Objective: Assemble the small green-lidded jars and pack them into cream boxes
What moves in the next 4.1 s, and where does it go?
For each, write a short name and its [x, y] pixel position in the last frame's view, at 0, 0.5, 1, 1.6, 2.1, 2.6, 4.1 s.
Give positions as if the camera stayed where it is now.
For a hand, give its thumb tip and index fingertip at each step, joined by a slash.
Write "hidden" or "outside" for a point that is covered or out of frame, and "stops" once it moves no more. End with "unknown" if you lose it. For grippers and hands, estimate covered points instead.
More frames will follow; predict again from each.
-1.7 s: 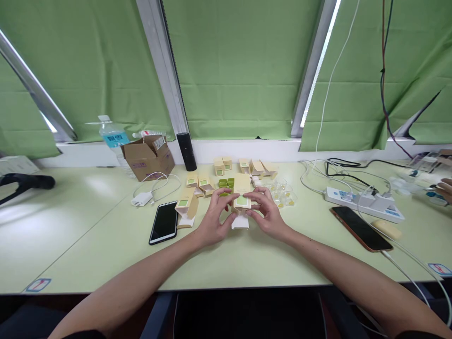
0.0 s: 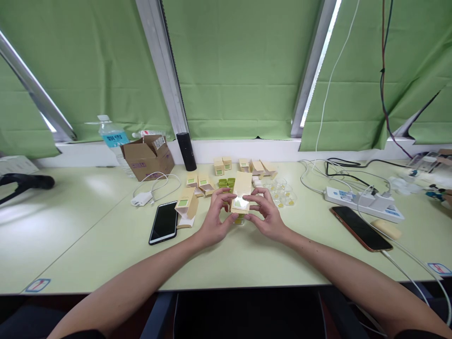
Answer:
cream cardboard box: [241, 198] [241, 197] [224, 191] [229, 197] [237, 209] [240, 213] [242, 220]
assembled green-lidded jar: [239, 220] [239, 220] [239, 220] [240, 223] [239, 233] [254, 198] [241, 210]
left hand: [238, 213]/[236, 198] [236, 211]/[235, 201] [226, 199]/[216, 189] [227, 199]/[222, 185] [235, 212]/[236, 194] [238, 217]/[236, 205] [234, 209]/[239, 195]
right hand: [245, 215]/[243, 198] [246, 213]/[242, 200] [245, 217]/[240, 197] [246, 231]/[238, 218] [243, 246]/[234, 227] [255, 207]/[254, 189] [246, 215]/[240, 206]

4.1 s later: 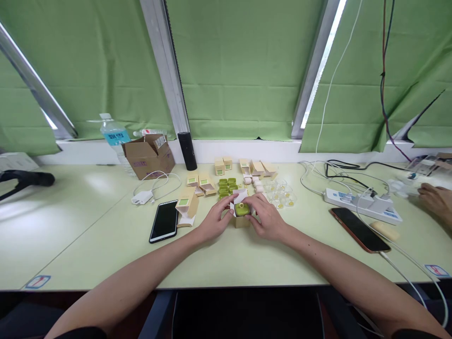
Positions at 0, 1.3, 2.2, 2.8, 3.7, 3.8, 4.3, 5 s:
left hand: [234, 209]/[239, 195] [237, 207]/[232, 198] [233, 214]/[236, 208] [233, 216]/[234, 216] [224, 214]/[236, 205] [222, 212]/[233, 204] [223, 211]/[233, 204] [240, 218]/[247, 203]
right hand: [246, 215]/[240, 206] [247, 208]/[247, 196] [251, 212]/[246, 211] [251, 214]/[246, 219] [248, 225]/[245, 230] [252, 210]/[250, 213] [248, 221]/[247, 222] [239, 255]/[252, 254]

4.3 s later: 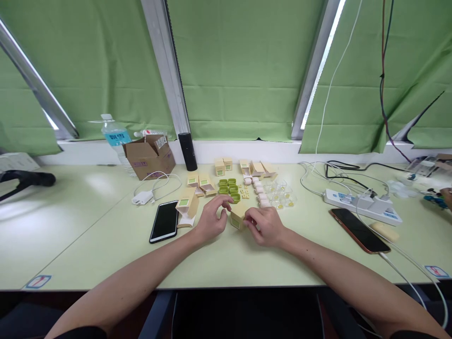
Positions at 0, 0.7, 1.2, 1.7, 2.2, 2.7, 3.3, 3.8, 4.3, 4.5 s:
cream cardboard box: [238, 218] [242, 216] [234, 159] [232, 168] stops
green square lid: [236, 198] [236, 198] [236, 198] [236, 198] [236, 198] [236, 198] [236, 198] [235, 199] [238, 208] [238, 209]
left hand: [223, 212]/[233, 205] [239, 219]/[247, 203] [234, 162]/[235, 154] [229, 169]/[233, 161] [229, 176]/[232, 174] [229, 177]/[232, 174] [231, 217]/[237, 213] [232, 213]/[235, 201] [232, 213]/[236, 217] [233, 215]/[236, 214]
right hand: [248, 221]/[247, 222] [238, 256]/[252, 255] [237, 256]/[250, 255] [236, 258]/[248, 255] [235, 258]/[248, 255] [234, 256]/[246, 253] [238, 250]/[239, 249] [239, 249]/[237, 248] [238, 249]/[239, 249] [238, 240]/[244, 241]

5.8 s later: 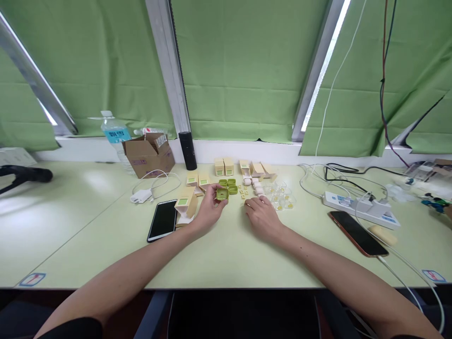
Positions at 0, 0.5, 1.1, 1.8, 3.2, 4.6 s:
green square lid: [222, 194] [229, 197] [237, 207] [240, 213] [243, 211] [239, 212]
small yellow ring handle: [246, 203] [244, 213] [244, 209] [244, 213] [236, 211] hidden
left hand: [227, 200]/[222, 189] [234, 204]/[232, 191] [238, 212]/[244, 197] [244, 219]/[247, 205] [244, 219]/[234, 205] [237, 212]/[247, 205]
right hand: [249, 211]/[247, 213] [252, 213]/[242, 216] [250, 209]/[244, 208] [246, 212]/[243, 216] [242, 217]/[240, 202] [242, 216]/[237, 213]

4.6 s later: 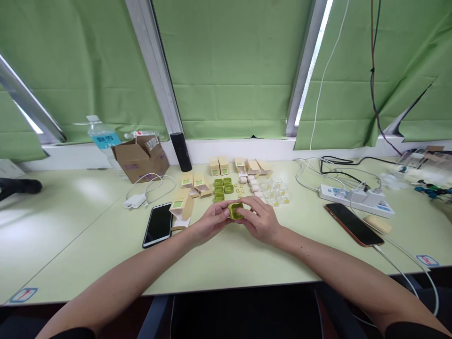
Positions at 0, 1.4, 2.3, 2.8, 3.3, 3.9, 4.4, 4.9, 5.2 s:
green square lid: [236, 211] [228, 200] [225, 198] [231, 204] stops
pale pink round insert: hidden [260, 202] [250, 198] [241, 203] [241, 206] [238, 206] [234, 207] stops
left hand: [233, 212]/[242, 204] [225, 201]/[227, 192] [223, 198]/[227, 192] [233, 204]/[232, 197] [234, 207]/[234, 198] [234, 214]/[234, 191] [236, 206]/[236, 194] [238, 211]/[238, 199] [236, 211]/[238, 200]
right hand: [238, 215]/[234, 213] [267, 188]/[264, 188] [249, 202]/[251, 197] [240, 205]/[238, 200] [238, 208]/[235, 205] [236, 208]/[235, 205] [239, 213]/[236, 204] [240, 214]/[233, 208] [238, 214]/[232, 208]

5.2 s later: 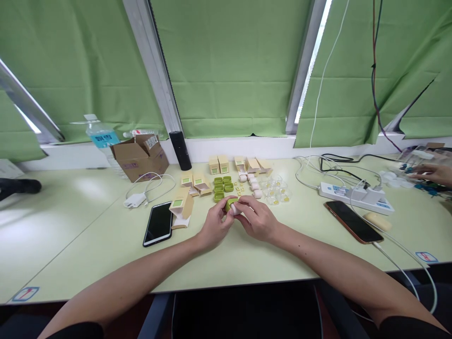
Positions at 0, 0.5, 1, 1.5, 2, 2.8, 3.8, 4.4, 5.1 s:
green square lid: [231, 203] [230, 205] [231, 205] [232, 202] [222, 193] [223, 194] [232, 205] [239, 205] [237, 209]
small yellow ring handle: hidden hidden hidden hidden hidden [218, 188] [229, 200] [239, 201] [237, 205]
pale pink round insert: [234, 208] [234, 209] [234, 208] [236, 205] [226, 194] [227, 197] [235, 210] hidden hidden
clear plastic jar body: [273, 199] [273, 199] [273, 199] [273, 199] [273, 201] [237, 218] [240, 214] [239, 213] [237, 217]
left hand: [235, 209]/[237, 198] [242, 211]/[243, 202] [240, 210]/[243, 204] [231, 208]/[240, 199] [220, 195]/[223, 186] [222, 198]/[224, 186] [231, 210]/[237, 197] [232, 209]/[231, 193] [232, 216]/[233, 208]
right hand: [238, 213]/[231, 206] [238, 213]/[231, 206] [238, 211]/[233, 208] [239, 211]/[235, 201] [280, 196]/[275, 196] [240, 226]/[238, 208] [240, 217]/[238, 198] [238, 217]/[240, 197] [241, 207]/[241, 200]

